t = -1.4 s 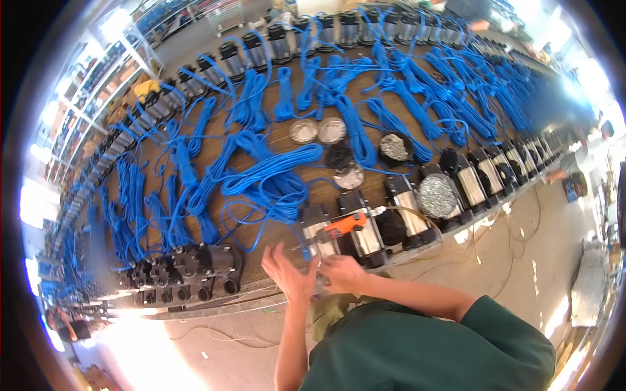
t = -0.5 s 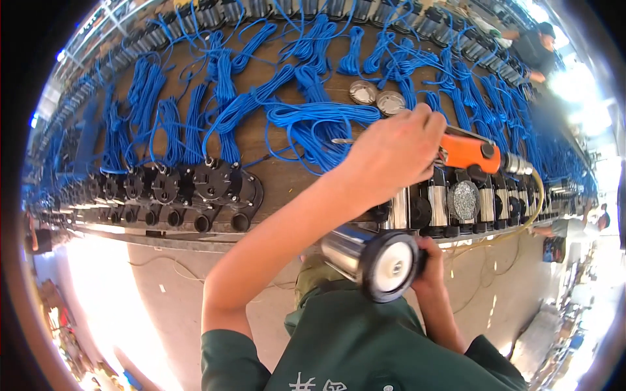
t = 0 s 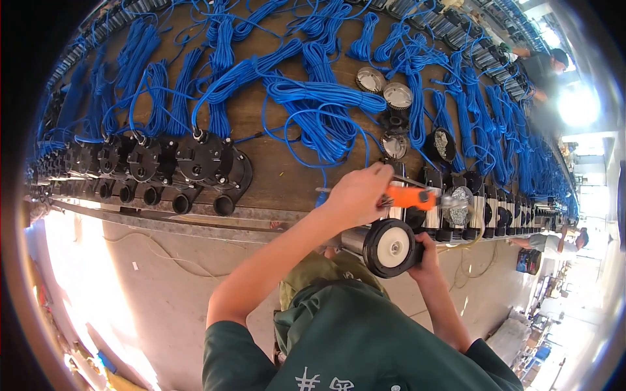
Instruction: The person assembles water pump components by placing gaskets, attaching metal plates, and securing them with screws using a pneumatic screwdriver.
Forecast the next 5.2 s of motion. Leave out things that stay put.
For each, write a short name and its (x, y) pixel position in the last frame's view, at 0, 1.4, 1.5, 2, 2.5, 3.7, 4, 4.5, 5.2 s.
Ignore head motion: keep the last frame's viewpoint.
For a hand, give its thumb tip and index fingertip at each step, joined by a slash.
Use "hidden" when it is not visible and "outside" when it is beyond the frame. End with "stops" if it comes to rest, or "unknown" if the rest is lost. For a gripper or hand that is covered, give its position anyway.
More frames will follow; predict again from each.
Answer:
orange pneumatic screwdriver: (403, 197) (350, 217) (380, 211) (417, 212) stops
black round cover plate: hidden hidden hidden hidden hidden (343, 216) (376, 247) (382, 249) (384, 254)
left hand: (383, 205)/(385, 180) (338, 232)/(338, 212) (362, 225)/(365, 204) (403, 216)/(412, 201) (422, 185)/(419, 174) (348, 226)/(349, 211) (373, 279)/(385, 271) (385, 274)/(393, 236) outside
right hand: (416, 237)/(408, 236) (412, 243)/(409, 240) (441, 249)/(464, 233) (455, 237)/(455, 234) (455, 190)/(457, 186) (415, 225)/(412, 221) (421, 236)/(418, 231) (422, 237)/(421, 230) (453, 207)/(461, 199)

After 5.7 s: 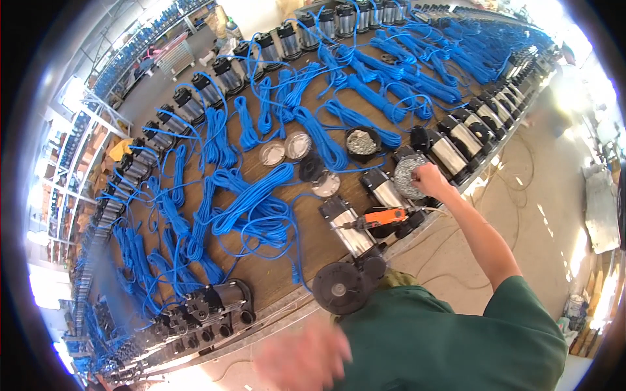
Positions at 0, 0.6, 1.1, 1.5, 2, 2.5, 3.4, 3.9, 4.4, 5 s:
orange pneumatic screwdriver: (381, 217) (381, 217) (381, 217) (381, 217) (381, 217) (382, 213) (451, 247) (418, 274) (386, 239) (373, 247)
handful of small silver screws: hidden (389, 184) (382, 192) (384, 195) (361, 204) (295, 226) hidden hidden hidden hidden
left hand: (307, 377)/(318, 373) (374, 173)/(393, 182) (366, 177)/(391, 182) (366, 178)/(390, 183) (348, 189)/(365, 188) (282, 207)/(295, 207) (324, 263)/(335, 260) (313, 265)/(327, 270) (333, 249)/(339, 261) (363, 307)/(310, 280)
right hand: (415, 183)/(417, 178) (398, 182)/(397, 176) (394, 188)/(390, 182) (398, 188)/(392, 181) (393, 192)/(386, 196) (366, 206)/(370, 216) (418, 245)/(424, 197) (373, 273)/(387, 225) (347, 249)/(343, 223) (338, 257)/(329, 240)

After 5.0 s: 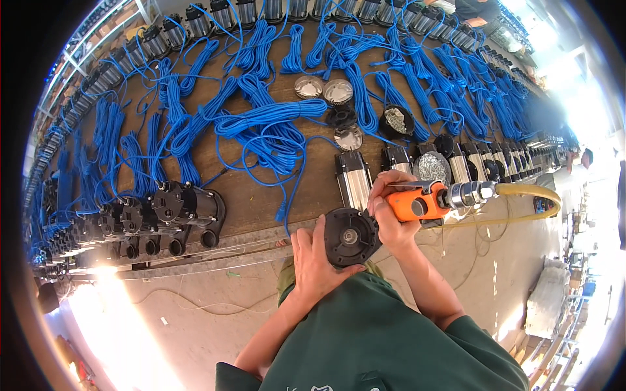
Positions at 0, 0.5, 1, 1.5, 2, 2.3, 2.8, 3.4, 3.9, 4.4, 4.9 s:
orange pneumatic screwdriver: (417, 203) (421, 195) (421, 219) (408, 246) (434, 251) (425, 264) (342, 297) (320, 303) (356, 290) (406, 218) (395, 211)
left hand: (358, 267)/(321, 217) (354, 263)/(326, 219) (288, 249)/(288, 234) (300, 242)/(306, 239) (317, 250)/(312, 248) (335, 262)/(334, 259) (345, 263)/(340, 251) (345, 262)/(340, 251) (285, 252)/(285, 245) (287, 235)/(294, 236) (318, 223)/(316, 223)
right hand: (378, 199)/(384, 176) (371, 204)/(380, 181) (394, 220)/(403, 189) (382, 244)/(386, 209) (394, 243)/(402, 209) (393, 256)/(399, 230) (357, 270)/(358, 255) (348, 273)/(353, 260) (373, 263)/(376, 237) (398, 202)/(404, 180) (391, 204)/(397, 181)

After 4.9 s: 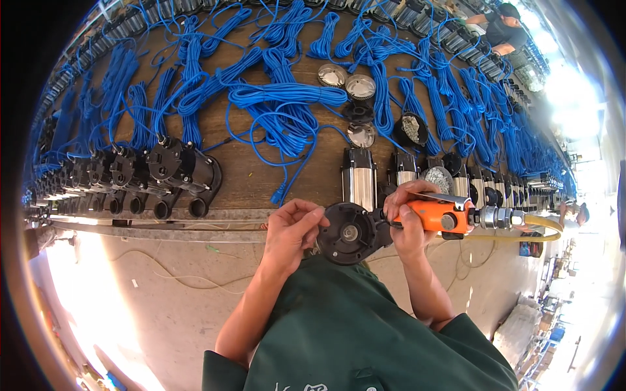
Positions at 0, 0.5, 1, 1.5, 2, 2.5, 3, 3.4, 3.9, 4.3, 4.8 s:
orange pneumatic screwdriver: (434, 216) (426, 214) (448, 217) (458, 220) (430, 214) (412, 211) (438, 242) (466, 282) (467, 279) (441, 268) (432, 279)
handful of small silver screws: hidden hidden hidden hidden hidden hidden (287, 222) (336, 264) hidden hidden hidden
left hand: (319, 213)/(317, 213) (338, 223)/(334, 222) (326, 206)/(332, 214) (330, 203)/(337, 209) (342, 206)/(339, 209) (341, 221)/(345, 204) (286, 212)/(291, 203) (327, 249)/(340, 240) (359, 257)/(364, 247) (359, 266)/(358, 248) (360, 261)/(351, 254)
right hand: (401, 208)/(412, 187) (384, 212)/(388, 196) (413, 215)/(421, 178) (429, 218)/(437, 183) (389, 208)/(401, 181) (370, 206)/(381, 190) (395, 230)/(409, 204) (437, 285)/(446, 258) (440, 279)/(451, 258) (406, 265)/(418, 249) (393, 277)/(404, 261)

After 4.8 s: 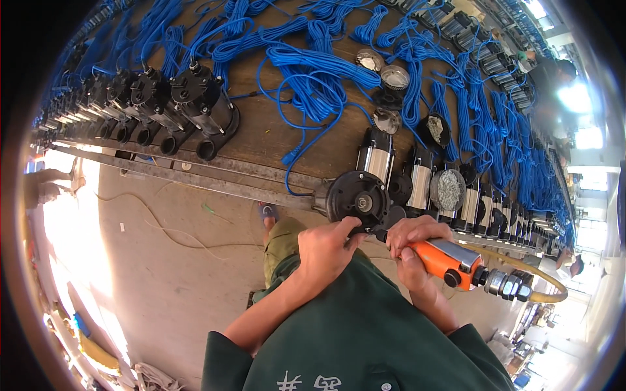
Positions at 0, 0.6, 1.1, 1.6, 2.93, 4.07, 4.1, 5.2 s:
orange pneumatic screwdriver: (442, 260) (445, 251) (451, 242) (491, 246) (451, 208) (505, 254) (503, 254) (454, 231)
steel and black water pump: (356, 202) (356, 202) (356, 202) (356, 202) (369, 206) (405, 212) (405, 212) (376, 205)
black round cover plate: (361, 202) (361, 202) (361, 202) (361, 202) (373, 205) (404, 210) (404, 210) (385, 204)
left hand: (362, 236)/(356, 225) (371, 242)/(369, 232) (314, 199)/(316, 187) (359, 196)/(368, 204) (359, 174)/(363, 181) (403, 200)/(401, 206) (405, 202)/(403, 206) (374, 173)/(372, 164)
right hand: (401, 249)/(416, 234) (413, 241)/(426, 223) (425, 231)/(439, 217) (471, 240)/(482, 218) (418, 194)/(431, 183) (491, 245)/(500, 227) (490, 245)/(498, 227) (433, 217)/(443, 203)

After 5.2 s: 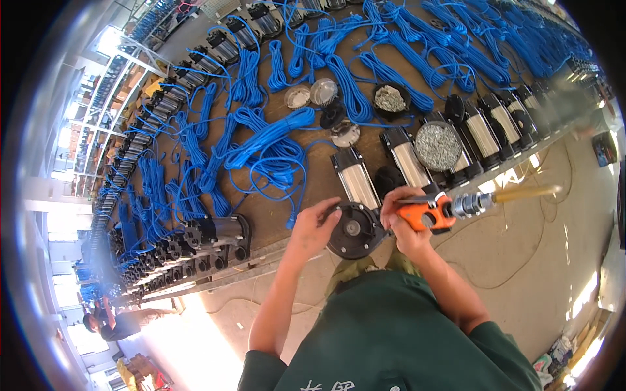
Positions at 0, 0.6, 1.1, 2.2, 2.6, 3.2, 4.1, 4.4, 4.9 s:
orange pneumatic screwdriver: (426, 212) (478, 302) (507, 255) (498, 222) (484, 209) (486, 225) (492, 235) (498, 237) (509, 260)
round steel strainer cap: (297, 97) (297, 97) (297, 97) (335, 161) (356, 231) (355, 233) (347, 231) stops
round steel strainer cap: (324, 92) (328, 96) (409, 74) (449, 90) stops
left hand: (335, 207)/(334, 198) (312, 103)/(315, 101) (393, 79)/(397, 76) (310, 189)/(302, 158) (344, 243)/(327, 209) (363, 257)/(336, 214) (365, 253)/(328, 219) (377, 248)/(343, 210) (434, 139)/(438, 127)
right hand: (389, 217)/(393, 196) (468, 291)/(480, 278) (493, 249)/(501, 236) (484, 218)/(486, 207) (472, 209)/(471, 197) (475, 223)/(474, 214) (484, 231)/(483, 223) (489, 233)/(489, 224) (500, 254)/(502, 246)

